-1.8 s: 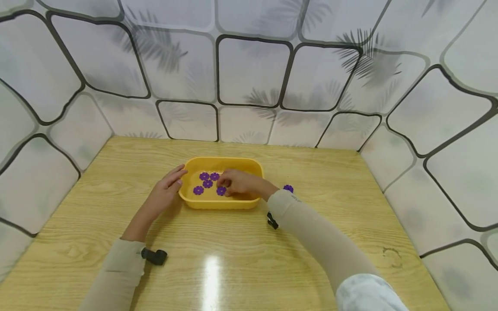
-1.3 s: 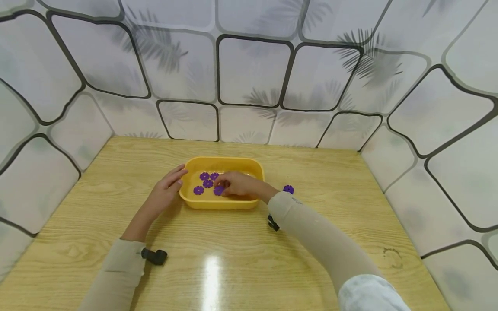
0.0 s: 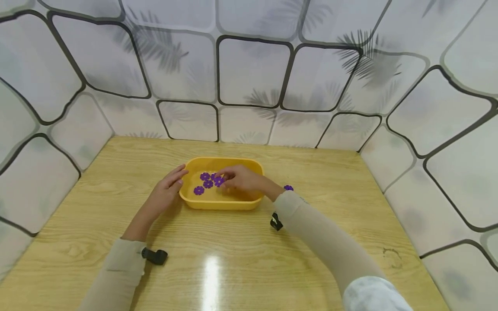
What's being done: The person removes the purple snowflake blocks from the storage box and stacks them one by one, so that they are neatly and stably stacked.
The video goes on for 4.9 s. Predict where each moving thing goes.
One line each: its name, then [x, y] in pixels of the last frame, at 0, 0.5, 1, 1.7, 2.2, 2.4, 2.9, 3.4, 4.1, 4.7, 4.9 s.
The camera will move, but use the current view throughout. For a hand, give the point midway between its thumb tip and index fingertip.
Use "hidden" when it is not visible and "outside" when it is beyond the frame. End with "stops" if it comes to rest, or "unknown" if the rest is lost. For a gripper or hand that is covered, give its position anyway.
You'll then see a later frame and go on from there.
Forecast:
purple snowflake block: [219, 181] [236, 170] [262, 171] [286, 179] [289, 185] stops
right hand: [218, 182] [235, 170] [261, 170] [285, 178] [288, 185] [288, 185] [288, 186] [287, 187] [288, 184] [285, 165] [275, 163]

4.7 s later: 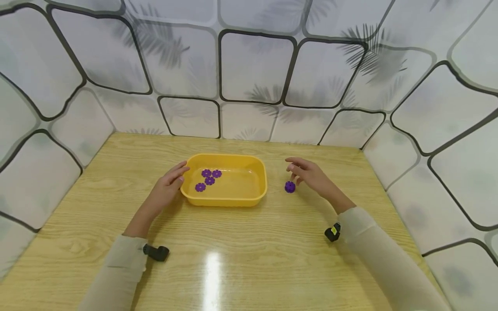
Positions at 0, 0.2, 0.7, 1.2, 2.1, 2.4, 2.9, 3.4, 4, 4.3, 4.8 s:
right hand: [288, 163] [277, 161] [244, 161] [219, 170] [205, 176] [206, 178] [208, 181] stops

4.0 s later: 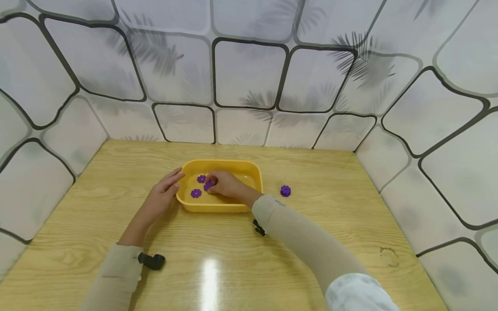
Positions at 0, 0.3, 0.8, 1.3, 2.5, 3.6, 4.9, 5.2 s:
purple snowflake block: [208, 186] [207, 186] [207, 187] [204, 179] [256, 179] [287, 185] stops
right hand: [206, 187] [205, 188] [203, 189] [203, 181] [253, 179] [285, 186] stops

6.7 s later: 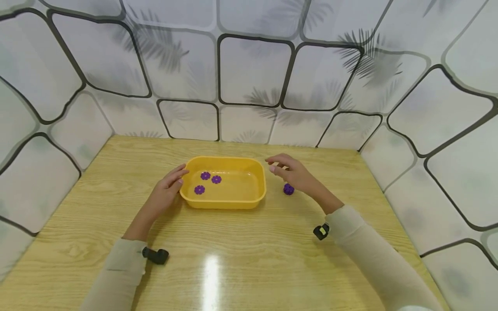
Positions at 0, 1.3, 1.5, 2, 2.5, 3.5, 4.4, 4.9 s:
right hand: [268, 165] [213, 175] [213, 176] [214, 180] [214, 181] [213, 182] [210, 184] [213, 173]

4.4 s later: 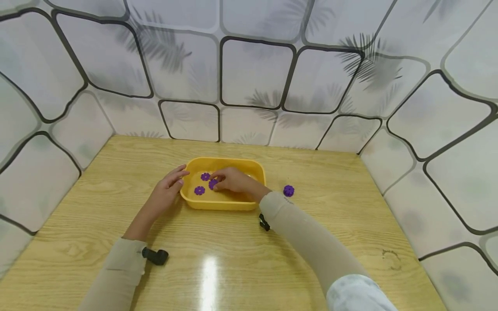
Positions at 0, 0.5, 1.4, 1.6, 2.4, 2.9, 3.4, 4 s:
purple snowflake block: [213, 184] [216, 173] [262, 172] [272, 173] [290, 183] [289, 186] stops
right hand: [211, 184] [214, 174] [261, 171] [272, 171] [290, 181] [291, 184] [289, 185] [284, 189]

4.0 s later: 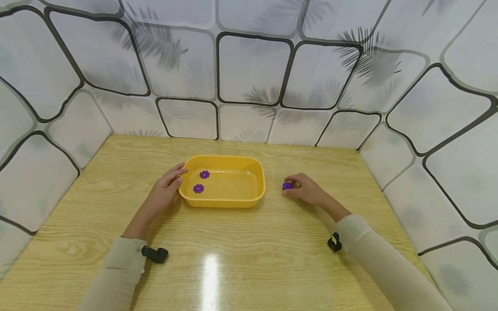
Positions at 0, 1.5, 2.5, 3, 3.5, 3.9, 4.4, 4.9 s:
right hand: [283, 186] [284, 186] [284, 186] [284, 186] [284, 185] [287, 180] [286, 159] [251, 157]

